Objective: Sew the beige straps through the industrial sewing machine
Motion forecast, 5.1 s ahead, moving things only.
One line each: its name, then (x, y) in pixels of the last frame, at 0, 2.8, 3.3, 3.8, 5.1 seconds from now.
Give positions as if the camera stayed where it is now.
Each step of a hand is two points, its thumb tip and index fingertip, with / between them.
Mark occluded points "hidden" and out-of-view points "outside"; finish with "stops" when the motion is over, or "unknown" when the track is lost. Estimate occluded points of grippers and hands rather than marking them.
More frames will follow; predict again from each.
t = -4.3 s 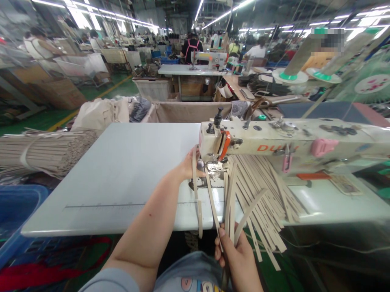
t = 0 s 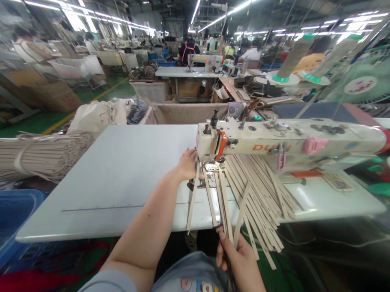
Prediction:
bunch of beige straps: (227, 221) (226, 221) (225, 221) (228, 221) (255, 200)
right hand: (220, 228)/(216, 231) (215, 229)/(218, 234) (215, 226)/(218, 231) (220, 228)/(218, 235) (257, 215)/(256, 204)

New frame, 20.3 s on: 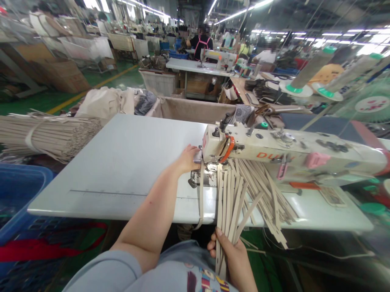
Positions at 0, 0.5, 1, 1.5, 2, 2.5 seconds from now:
long beige strap chain: (202, 188) (185, 181) (189, 186) stops
left hand: (201, 167)/(201, 152) (191, 145)/(193, 142) (205, 157)/(210, 151) (202, 156)/(207, 153) (202, 156)/(206, 154) (202, 173)/(205, 151)
right hand: (212, 228)/(213, 236) (213, 228)/(213, 238) (211, 236)/(212, 253) (205, 230)/(208, 245) (205, 229)/(208, 242) (211, 229)/(209, 247)

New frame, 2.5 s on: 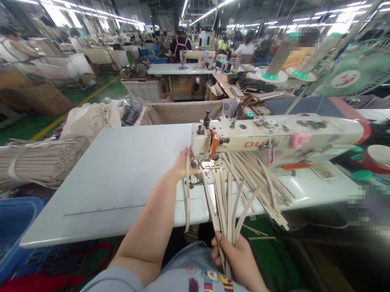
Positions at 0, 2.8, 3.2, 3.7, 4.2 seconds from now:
bunch of beige straps: (224, 222) (222, 211) (221, 211) (222, 212) (224, 217)
left hand: (199, 172)/(199, 150) (196, 156)/(200, 152) (196, 154)/(200, 151) (198, 173)/(198, 151) (199, 174)/(199, 153)
right hand: (213, 226)/(214, 243) (209, 213)/(211, 219) (208, 211)/(210, 219) (212, 213)/(212, 221) (216, 222)/(212, 224)

